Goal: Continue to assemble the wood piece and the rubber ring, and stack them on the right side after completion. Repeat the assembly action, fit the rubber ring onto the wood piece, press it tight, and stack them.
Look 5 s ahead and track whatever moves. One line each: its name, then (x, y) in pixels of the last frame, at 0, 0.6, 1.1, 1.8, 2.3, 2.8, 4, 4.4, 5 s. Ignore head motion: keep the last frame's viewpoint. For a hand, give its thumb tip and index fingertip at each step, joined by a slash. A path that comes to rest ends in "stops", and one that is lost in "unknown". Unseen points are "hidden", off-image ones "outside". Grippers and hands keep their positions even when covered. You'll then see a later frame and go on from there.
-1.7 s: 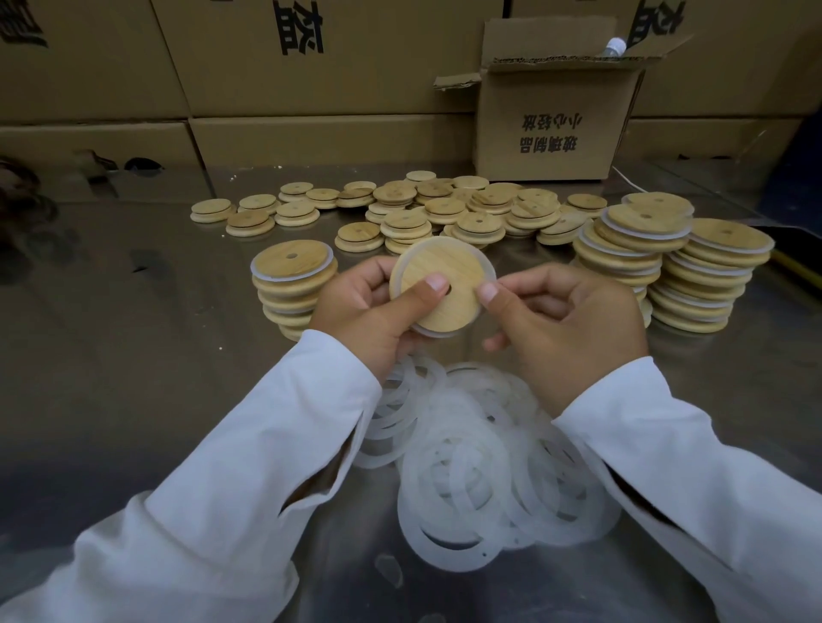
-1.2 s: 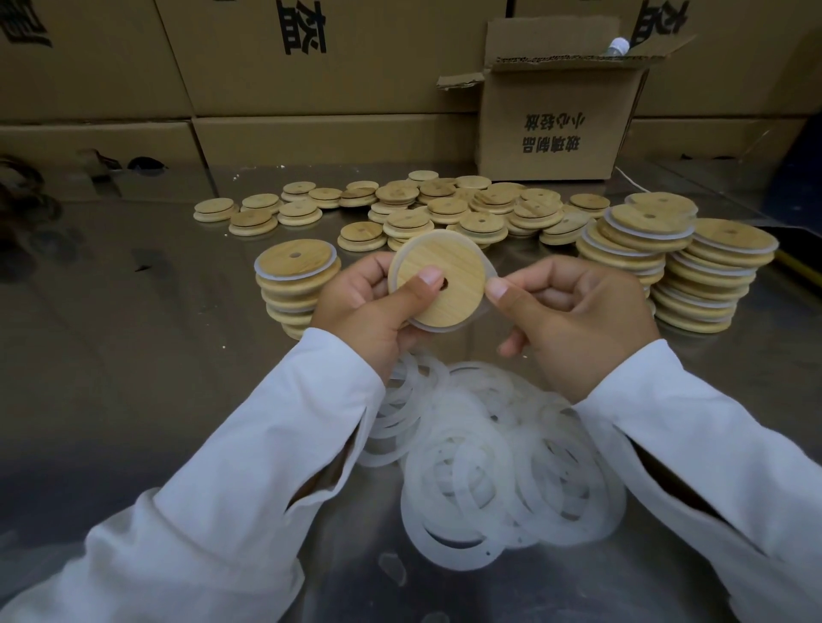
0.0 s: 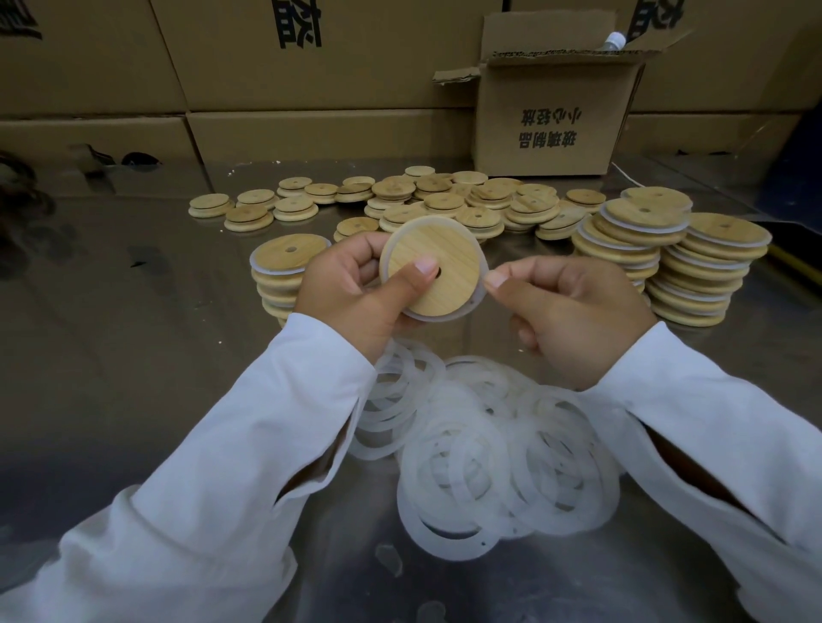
round wooden lid with rubber ring: (433, 268) (437, 272) (439, 275) (312, 187) (278, 228) (278, 235) stops
round wooden lid: (478, 218) (478, 218) (478, 218) (478, 218) (478, 218) (448, 220) (432, 280) (424, 284) (431, 281)
left hand: (436, 264)/(427, 254) (439, 272)/(435, 258) (443, 272)/(436, 261) (313, 176)/(293, 168) (262, 205)/(266, 239) (355, 197)/(354, 176) (417, 271)/(409, 259) (411, 268)/(415, 262) (407, 259)/(416, 250)
right hand: (477, 267)/(480, 287) (484, 268)/(484, 287) (483, 266)/(485, 284) (485, 266)/(500, 290) (466, 297)/(485, 321) (415, 229)/(423, 218) (418, 311)/(436, 248) (454, 357)/(462, 355) (414, 357)/(432, 367)

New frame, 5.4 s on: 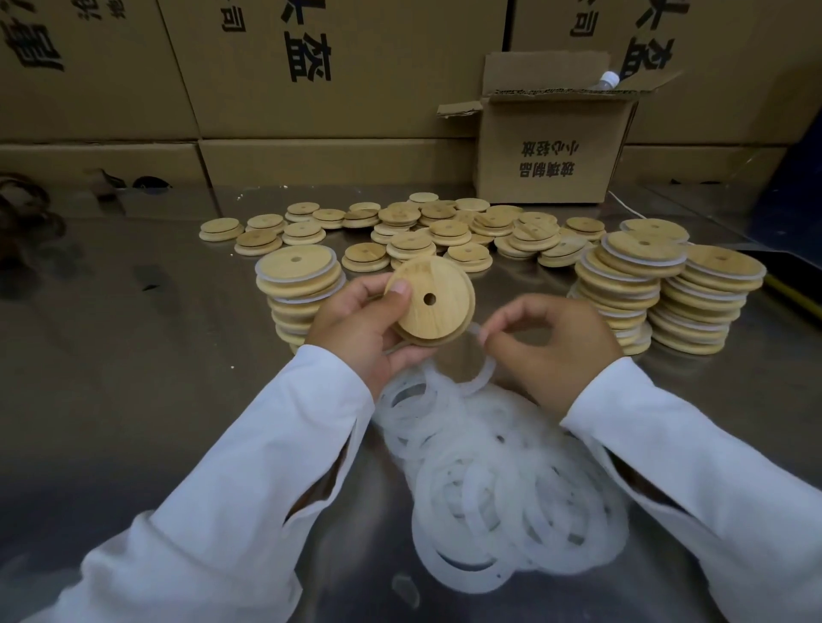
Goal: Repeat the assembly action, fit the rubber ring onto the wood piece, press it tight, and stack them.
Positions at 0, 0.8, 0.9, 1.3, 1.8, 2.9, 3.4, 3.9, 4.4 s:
round wooden lid: (430, 301) (451, 329) (457, 334) (464, 340) (469, 335) (462, 328) (466, 329) (465, 323) (455, 317)
translucent rubber ring: (459, 360) (465, 316) (462, 324) (465, 334) (473, 328) (466, 322) (471, 322) (471, 319) (459, 316)
left hand: (405, 284)/(417, 276) (420, 274)/(450, 299) (434, 281)/(454, 304) (447, 309)/(468, 310) (448, 306)/(473, 302) (447, 297)/(472, 290) (449, 298)/(473, 290) (442, 293)/(473, 289) (429, 291)/(461, 285)
right hand: (479, 333)/(475, 340) (492, 299)/(491, 307) (486, 305)/(488, 315) (485, 299)/(489, 305) (497, 289)/(499, 299) (493, 295)/(498, 305) (498, 291)/(501, 301) (497, 290)/(499, 302) (492, 284)/(495, 302)

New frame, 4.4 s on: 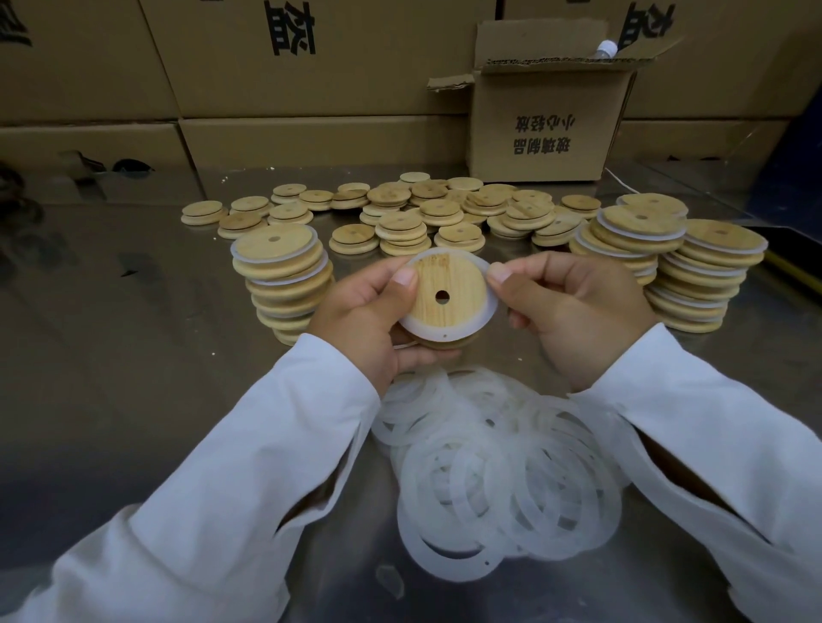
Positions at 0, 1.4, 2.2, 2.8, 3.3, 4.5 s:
round wooden lid: (443, 298) (450, 279) (457, 335) (446, 309) (443, 305) (448, 310)
translucent rubber ring: (446, 295) (451, 275) (457, 332) (450, 313) (444, 305) (452, 311)
left hand: (415, 270)/(448, 263) (424, 258)/(447, 238) (458, 311)/(460, 291) (448, 300)/(446, 280) (435, 290)/(436, 278) (439, 287)/(448, 284)
right hand: (480, 261)/(483, 280) (475, 277)/(490, 270) (469, 295)/(478, 298) (483, 279)/(489, 292) (478, 275)/(486, 282) (491, 282)/(486, 295)

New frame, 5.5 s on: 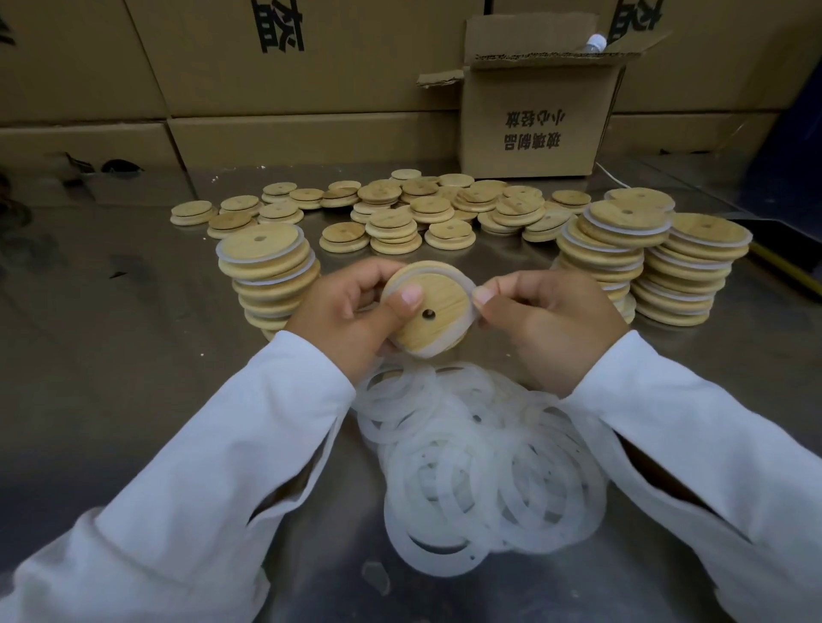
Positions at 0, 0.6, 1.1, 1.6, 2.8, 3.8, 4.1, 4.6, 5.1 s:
round wooden lid: (428, 310) (409, 331) (405, 322) (403, 314) (403, 309) (407, 315) (406, 302) (393, 288) (392, 286)
translucent rubber ring: (432, 311) (412, 331) (409, 322) (406, 314) (406, 307) (410, 312) (410, 300) (398, 287) (396, 285)
left hand: (420, 289)/(431, 284) (414, 276)/(419, 304) (421, 265)/(422, 303) (410, 250)/(414, 283) (411, 245)/(414, 273) (424, 262)/(418, 296) (384, 254)/(412, 271) (355, 246)/(401, 251) (358, 244)/(385, 247)
right hand: (468, 283)/(467, 310) (440, 304)/(439, 322) (442, 298)/(438, 319) (444, 301)/(443, 324) (444, 298)/(442, 317) (450, 300)/(446, 313) (449, 290)/(449, 273) (418, 315)/(429, 245) (417, 318)/(421, 240)

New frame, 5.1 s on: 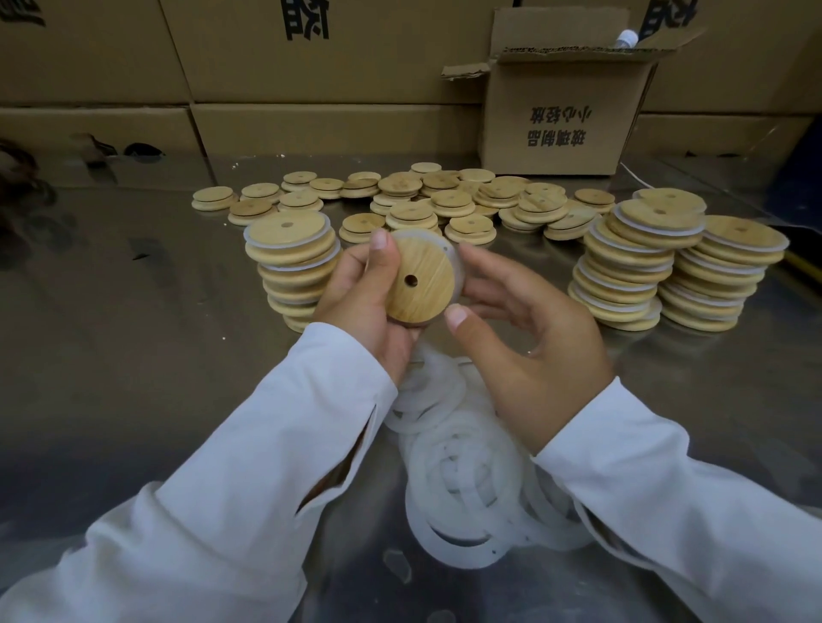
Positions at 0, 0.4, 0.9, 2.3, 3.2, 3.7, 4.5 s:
round wooden lid: (419, 277) (417, 282) (433, 293) stops
translucent rubber ring: (423, 276) (419, 279) (433, 293) (430, 292) (431, 300) (431, 302) (431, 296)
left hand: (386, 234)/(412, 238) (396, 232)/(413, 244) (439, 242)/(439, 256) (433, 233)/(434, 251) (432, 238)/(444, 264) (425, 242)/(438, 273) (433, 232)/(441, 255)
right hand: (444, 310)/(453, 231) (444, 308)/(447, 240) (460, 301)/(475, 291) (465, 297)/(481, 276) (462, 300)/(485, 285) (465, 297)/(488, 285) (459, 296)/(462, 305)

